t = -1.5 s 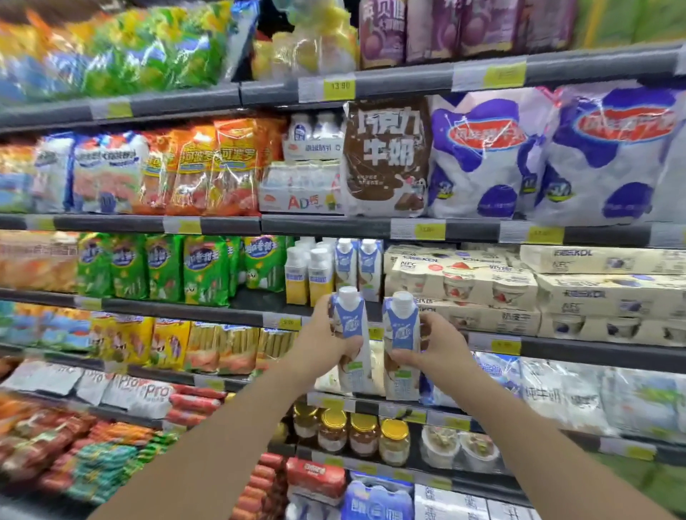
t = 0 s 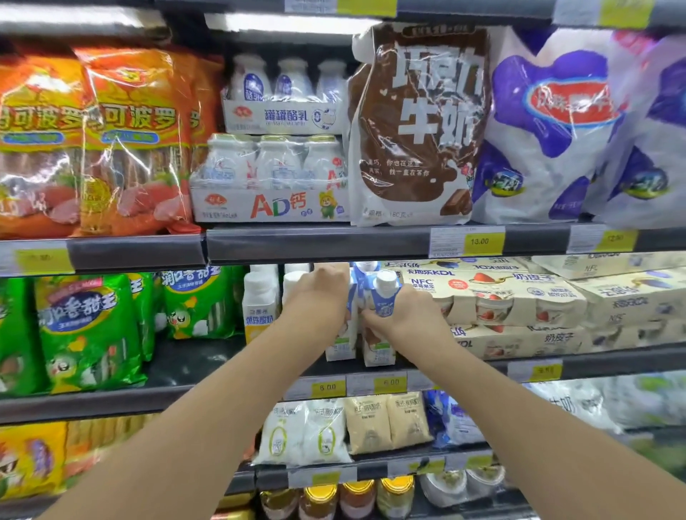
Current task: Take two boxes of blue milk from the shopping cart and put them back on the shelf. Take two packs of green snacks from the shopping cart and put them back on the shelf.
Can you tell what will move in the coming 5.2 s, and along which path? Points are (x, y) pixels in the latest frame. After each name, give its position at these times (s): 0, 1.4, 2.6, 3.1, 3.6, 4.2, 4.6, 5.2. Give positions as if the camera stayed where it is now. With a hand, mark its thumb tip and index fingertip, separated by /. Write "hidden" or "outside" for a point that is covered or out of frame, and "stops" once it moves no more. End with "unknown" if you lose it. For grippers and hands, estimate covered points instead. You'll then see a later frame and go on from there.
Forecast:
blue and white milk carton: (381, 318) (379, 319) (379, 318) (378, 317) (377, 319) (402, 328) hidden hidden
left hand: (338, 313)/(332, 290) (304, 319)/(293, 277) (267, 327)/(259, 271) (268, 322)/(260, 269) (291, 329)/(269, 273) outside outside outside
right hand: (364, 305)/(394, 310) (382, 314)/(406, 317) (360, 319)/(387, 314) (359, 320)/(386, 311) (372, 320)/(405, 322) outside unknown

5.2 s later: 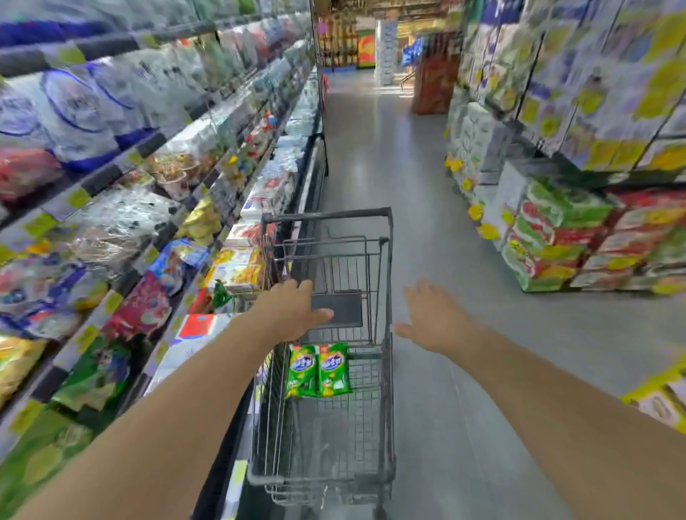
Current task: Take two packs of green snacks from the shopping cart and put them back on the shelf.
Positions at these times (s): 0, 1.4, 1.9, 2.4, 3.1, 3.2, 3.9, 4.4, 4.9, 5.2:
green snack pack: (302, 371) (307, 371) (317, 376) (300, 346) (130, 255) (36, 307) hidden hidden hidden hidden
green snack pack: (334, 370) (335, 370) (344, 369) (339, 331) (222, 211) (169, 232) hidden hidden hidden hidden
left hand: (332, 309)/(307, 280) (316, 369)/(292, 361) (321, 371)/(307, 378) (306, 339)/(297, 340) (138, 256)/(116, 251) (64, 291)/(31, 294) unknown
right hand: (392, 323)/(409, 296) (330, 366)/(341, 368) (337, 369)/(346, 365) (330, 333)/(341, 327) (205, 217)/(209, 210) (158, 239)/(160, 226) unknown

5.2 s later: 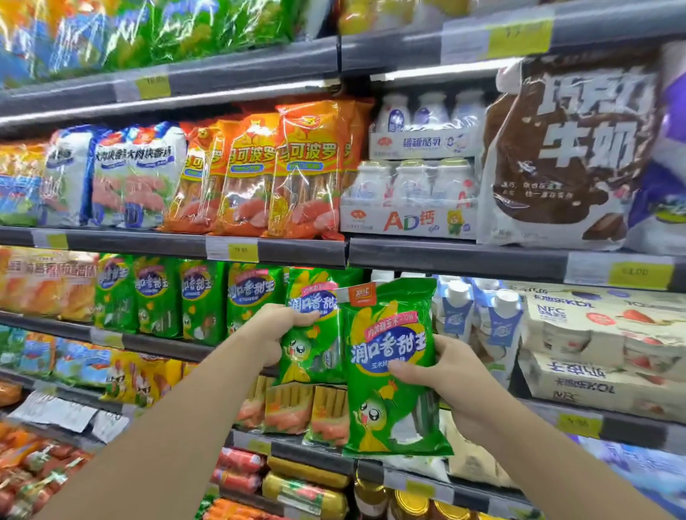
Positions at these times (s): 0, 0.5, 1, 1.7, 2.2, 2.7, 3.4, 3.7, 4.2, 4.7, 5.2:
green snack pack: (314, 325) (321, 305) (311, 293) hidden hidden hidden hidden hidden hidden hidden hidden
green snack pack: (392, 367) (355, 361) (335, 352) (310, 307) stops
left hand: (323, 314)/(297, 312) (323, 298)/(292, 272) (297, 322)/(303, 302) (309, 346)/(305, 323) (336, 341)/(329, 327) (384, 341)/(368, 316) (379, 344)/(369, 325) (377, 346)/(368, 326) (386, 333)/(372, 312) (463, 320)/(446, 284) (453, 312)/(446, 289)
right hand: (389, 370)/(395, 351) (349, 364)/(366, 347) (332, 355)/(345, 341) (304, 299)/(331, 286) (360, 328)/(374, 312) (407, 368)/(429, 367) (409, 361)/(430, 378) (410, 360)/(430, 373) (469, 375)/(488, 384) (487, 377)/(501, 388) (493, 376)/(501, 381)

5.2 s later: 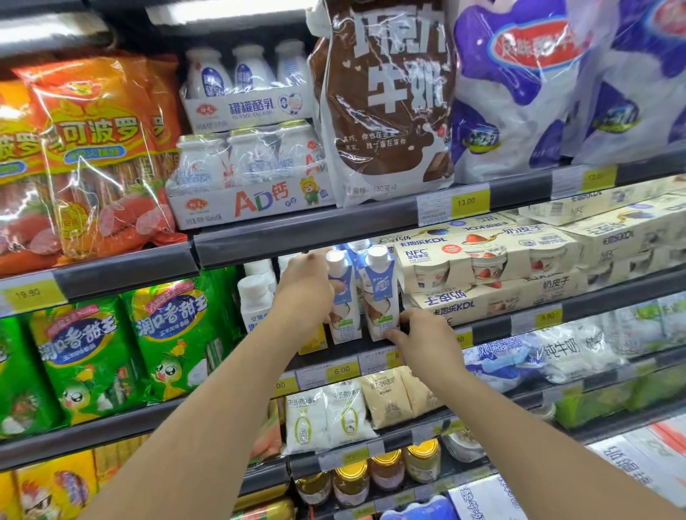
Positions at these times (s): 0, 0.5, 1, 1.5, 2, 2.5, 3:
left hand: (336, 282)/(324, 261) (338, 284)/(329, 260) (307, 302)/(293, 263) (299, 307)/(294, 269) (285, 317)/(259, 263) (273, 319)/(254, 296) (263, 340)/(236, 311)

